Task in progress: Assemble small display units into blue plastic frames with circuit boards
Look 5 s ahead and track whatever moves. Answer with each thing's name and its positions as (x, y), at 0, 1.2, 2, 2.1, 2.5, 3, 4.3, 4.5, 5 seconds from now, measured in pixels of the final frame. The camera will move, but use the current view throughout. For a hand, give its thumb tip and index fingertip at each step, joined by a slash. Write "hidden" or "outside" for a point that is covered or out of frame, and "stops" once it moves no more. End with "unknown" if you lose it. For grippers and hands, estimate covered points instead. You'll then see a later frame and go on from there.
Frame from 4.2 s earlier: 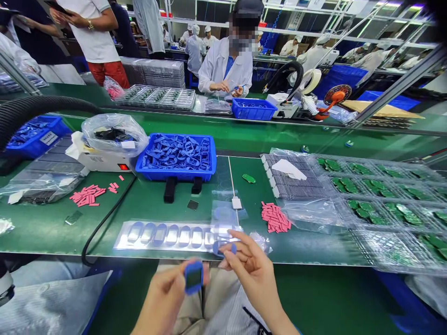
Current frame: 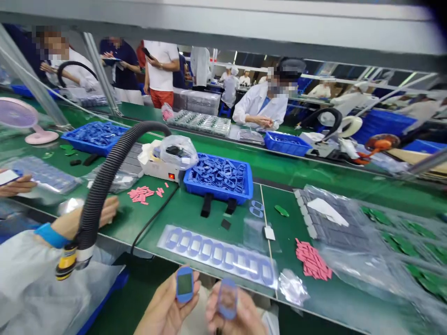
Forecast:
blue plastic frame with display: (184, 285) (260, 263) (264, 271) (264, 270) (272, 270) (276, 295) (269, 298) (275, 306) (270, 297)
left hand: (184, 281)/(186, 271) (252, 256)/(260, 249) (261, 272)/(265, 262) (262, 271)/(266, 262) (273, 283)/(275, 264) (266, 299)/(280, 279) (260, 303)/(264, 294) (270, 311)/(268, 300) (263, 295)/(263, 297)

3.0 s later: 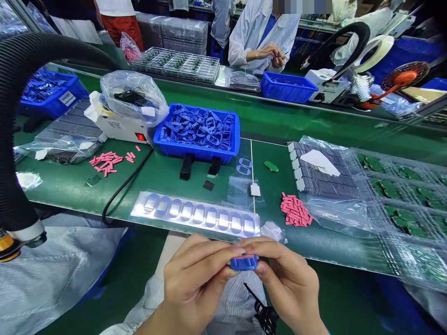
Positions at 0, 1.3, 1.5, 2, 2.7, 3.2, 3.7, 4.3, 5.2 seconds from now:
blue plastic frame with display: (244, 263) (239, 262) (244, 271) (239, 261) (244, 254) (252, 263) (251, 257) (244, 255) (249, 254)
left hand: (233, 267)/(250, 250) (229, 266)/(232, 260) (238, 274)/(235, 267) (232, 261)/(231, 263) (237, 261)/(239, 254) (245, 272)/(250, 262) (245, 262)/(247, 255) (241, 261)/(238, 237) (244, 275)/(229, 227)
right hand: (252, 260)/(242, 255) (248, 259)/(245, 252) (258, 268)/(251, 262) (251, 267)/(246, 259) (237, 257)/(249, 249) (241, 263)/(256, 250) (252, 260)/(256, 251) (254, 259)/(247, 252) (254, 251)/(250, 237)

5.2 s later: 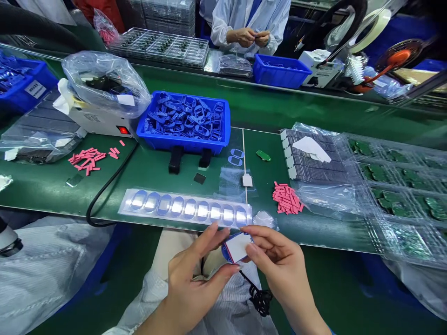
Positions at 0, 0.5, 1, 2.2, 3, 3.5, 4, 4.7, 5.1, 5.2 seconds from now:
blue plastic frame with display: (237, 248) (245, 257) (236, 254) (229, 242) hidden hidden (207, 257) (219, 243) (219, 248) (217, 244)
small green circuit board: (263, 155) (263, 155) (263, 155) (263, 155) (263, 155) (263, 155) (253, 160) (240, 229) (235, 228) (247, 225)
left hand: (233, 269)/(214, 223) (235, 245)/(246, 223) (227, 245)/(235, 222) (222, 232)/(230, 219) unknown
right hand: (242, 244)/(238, 231) (245, 241)/(227, 240) (239, 236)/(224, 224) (245, 227)/(233, 213) (244, 211)/(227, 212) (259, 146)/(262, 141) (250, 154)/(249, 155) (249, 234)/(238, 221) (251, 237)/(239, 216) (253, 240)/(247, 213)

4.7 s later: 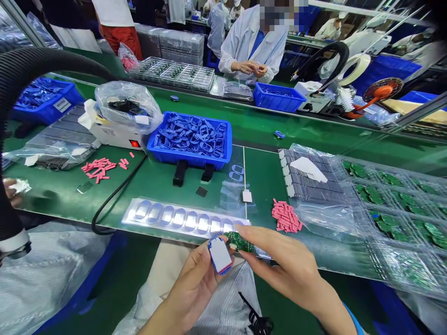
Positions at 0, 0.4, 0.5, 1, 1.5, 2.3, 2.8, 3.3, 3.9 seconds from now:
blue plastic frame with display: (220, 255) (218, 260) (216, 256) (217, 254) (218, 257) (232, 254) (238, 263) (244, 266) (243, 268)
small green circuit board: (240, 243) (234, 242) (245, 239) (226, 256) (224, 260) hidden hidden hidden (245, 271)
left hand: (210, 246)/(220, 237) (209, 251)/(222, 240) (209, 252)/(220, 238) (219, 263)/(222, 240) (223, 268)/(222, 244) (235, 263)/(232, 248) (237, 272)/(246, 255) (243, 278)/(252, 259) (252, 300)/(246, 246)
right hand: (248, 248)/(238, 234) (250, 252)/(239, 229) (252, 253)/(247, 227) (239, 269)/(231, 247) (239, 271)/(228, 248) (244, 259)/(237, 249) (249, 268)/(242, 258) (255, 278)/(250, 265) (252, 267)/(248, 252)

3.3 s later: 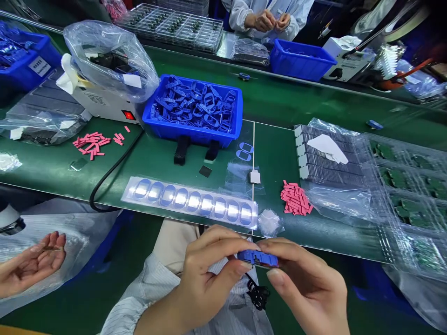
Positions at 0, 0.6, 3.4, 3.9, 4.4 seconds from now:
blue plastic frame with display: (257, 259) (254, 259) (306, 113) hidden hidden
small green circuit board: hidden (256, 261) (306, 112) hidden hidden
left hand: (253, 268)/(263, 248) (261, 290)/(257, 232) unknown
right hand: (265, 266)/(260, 253) (261, 253)/(257, 238) (263, 161)/(258, 156) (219, 178)/(217, 175) (200, 175)/(205, 171)

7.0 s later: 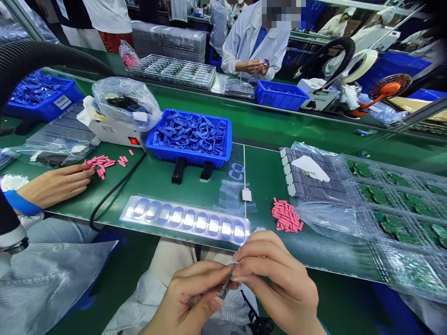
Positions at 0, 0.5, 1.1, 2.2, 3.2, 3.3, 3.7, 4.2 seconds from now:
dark square display glass: (226, 284) (234, 280) (224, 256) (238, 299) (247, 294) (247, 294) (248, 290) (247, 285)
clear protective film: hidden (247, 268) (257, 235) hidden hidden hidden hidden hidden
left hand: (225, 295)/(239, 264) (230, 280)/(234, 262) (220, 247)/(231, 245) (246, 328)/(260, 300) (261, 326)/(259, 280) (263, 325)/(259, 280) (268, 331)/(262, 274) (263, 317)/(257, 275)
right hand: (242, 267)/(233, 276) (255, 288)/(248, 295) (265, 245)/(258, 237) (254, 276)/(251, 291) (258, 277)/(257, 289) (259, 278)/(257, 288) (256, 274)/(254, 286) (262, 274)/(258, 286)

